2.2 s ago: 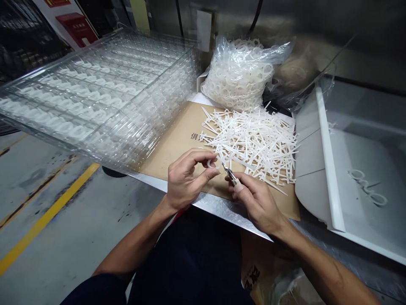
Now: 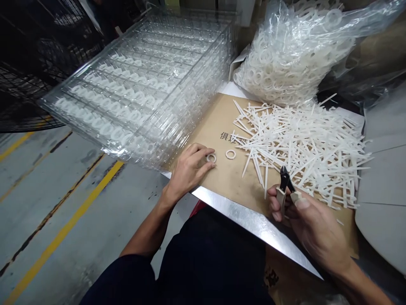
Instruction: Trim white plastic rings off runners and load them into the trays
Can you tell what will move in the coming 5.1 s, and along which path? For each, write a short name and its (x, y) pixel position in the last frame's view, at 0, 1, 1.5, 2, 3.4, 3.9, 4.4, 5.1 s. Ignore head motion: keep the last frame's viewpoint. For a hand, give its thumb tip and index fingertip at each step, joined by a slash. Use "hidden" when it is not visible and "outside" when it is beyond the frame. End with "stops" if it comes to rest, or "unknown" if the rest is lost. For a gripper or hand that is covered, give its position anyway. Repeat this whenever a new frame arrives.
cream-handled cutting pliers: (286, 188) hidden hidden hidden hidden hidden (283, 187) (256, 211)
white plastic ring: (231, 154) (231, 154) (231, 154) (231, 154) (109, 87) hidden hidden hidden
yellow label sheet: (246, 12) (246, 12) (246, 12) (246, 12) (246, 12) (246, 12) (246, 12) outside
left hand: (214, 162)/(216, 153) (107, 50)/(120, 64) (145, 59)/(148, 62) (146, 52)/(151, 56) (127, 82)/(138, 90) unknown

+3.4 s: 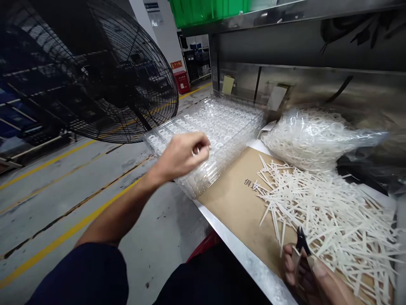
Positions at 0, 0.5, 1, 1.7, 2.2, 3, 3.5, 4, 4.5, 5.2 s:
cream-handled cutting pliers: hidden hidden (297, 247) (271, 261) (266, 260) (267, 261) (264, 259) (262, 257) (263, 262) (273, 246)
yellow label sheet: (277, 97) (277, 97) (277, 97) (272, 99) (270, 92) (283, 116) (281, 177) (283, 186) (282, 188) (300, 226)

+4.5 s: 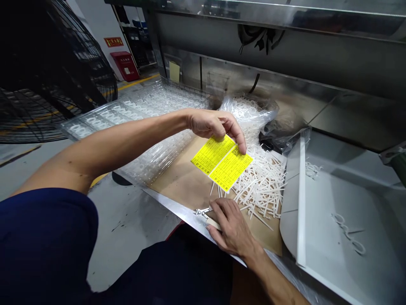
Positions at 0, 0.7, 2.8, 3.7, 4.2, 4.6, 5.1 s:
cream-handled cutting pliers: (207, 218) (216, 205) (216, 202) (216, 202) (237, 220) (282, 298) (268, 301)
yellow label sheet: (222, 161) (231, 185) (218, 87) stops
left hand: (219, 139)/(237, 144) (211, 176)/(230, 181) (190, 166)/(196, 165) (199, 176)/(205, 170) (211, 173)/(214, 170) (306, 225)/(309, 216) (330, 232)/(310, 222)
right hand: (208, 223)/(207, 203) (221, 213)/(223, 198) unknown

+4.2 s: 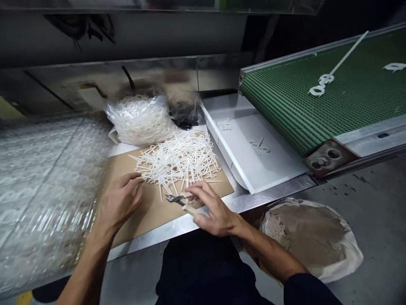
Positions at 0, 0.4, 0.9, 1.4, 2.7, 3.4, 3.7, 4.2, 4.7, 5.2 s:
cream-handled cutting pliers: (182, 202) (225, 221) (226, 231) (239, 242) (183, 242) (159, 199) (170, 198) stops
white plastic ring: (254, 144) (254, 144) (254, 144) (252, 146) (136, 212) (136, 197) (146, 198) (149, 199) stops
white plastic ring: (265, 150) (265, 150) (265, 150) (261, 151) (144, 203) (140, 190) hidden hidden hidden hidden
left hand: (148, 185)/(151, 180) (226, 164)/(227, 156) (236, 157)/(229, 160) (251, 147)/(255, 143) (129, 222)/(133, 209) (136, 201)/(130, 195) (146, 200)/(139, 194) (149, 201)/(143, 195) (151, 201)/(145, 194) (151, 201)/(146, 194)
right hand: (191, 219)/(182, 191) (250, 233)/(211, 221) (255, 245)/(211, 233) (269, 258)/(223, 244) (195, 253)/(173, 244) (160, 204)/(161, 205) (169, 200)/(170, 200) (167, 201)/(171, 206) stops

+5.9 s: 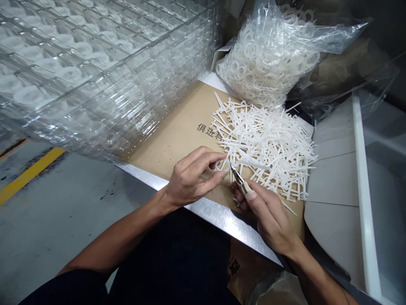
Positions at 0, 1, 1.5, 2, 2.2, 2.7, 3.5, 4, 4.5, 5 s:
cream-handled cutting pliers: (242, 183) (247, 190) (252, 189) (257, 188) (259, 188) (251, 222) (248, 250) (258, 198) (248, 193) (247, 191)
white plastic ring: (222, 166) (132, 175) outside (131, 20) hidden hidden hidden hidden hidden hidden
white plastic ring: hidden hidden hidden hidden hidden hidden hidden (229, 156) (230, 167) (220, 154)
left hand: (226, 171)/(229, 159) (133, 173)/(143, 156) outside (126, 15)/(131, 19) outside/(124, 13) (178, 78)/(186, 73) (252, 181)/(248, 177) (222, 166)/(228, 161) (219, 174)/(234, 177) (221, 146)/(211, 156)
right hand: (246, 189)/(236, 199) (250, 201)/(237, 187) unknown

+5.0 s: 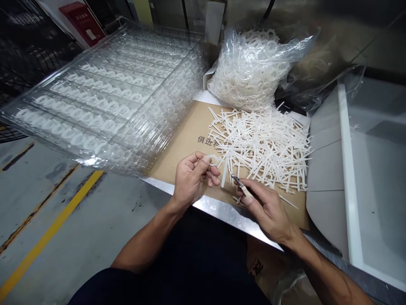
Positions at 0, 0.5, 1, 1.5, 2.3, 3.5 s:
white plastic ring: (214, 160) (220, 169) (222, 170) stops
left hand: (212, 155)/(208, 163) (219, 165)/(214, 174) (220, 165)/(215, 176) (222, 166)/(217, 177) stops
right hand: (244, 196)/(236, 184) (244, 194)/(235, 185) (244, 194)/(235, 186) (245, 193)/(237, 189) (245, 192)/(238, 194) (245, 190)/(236, 197)

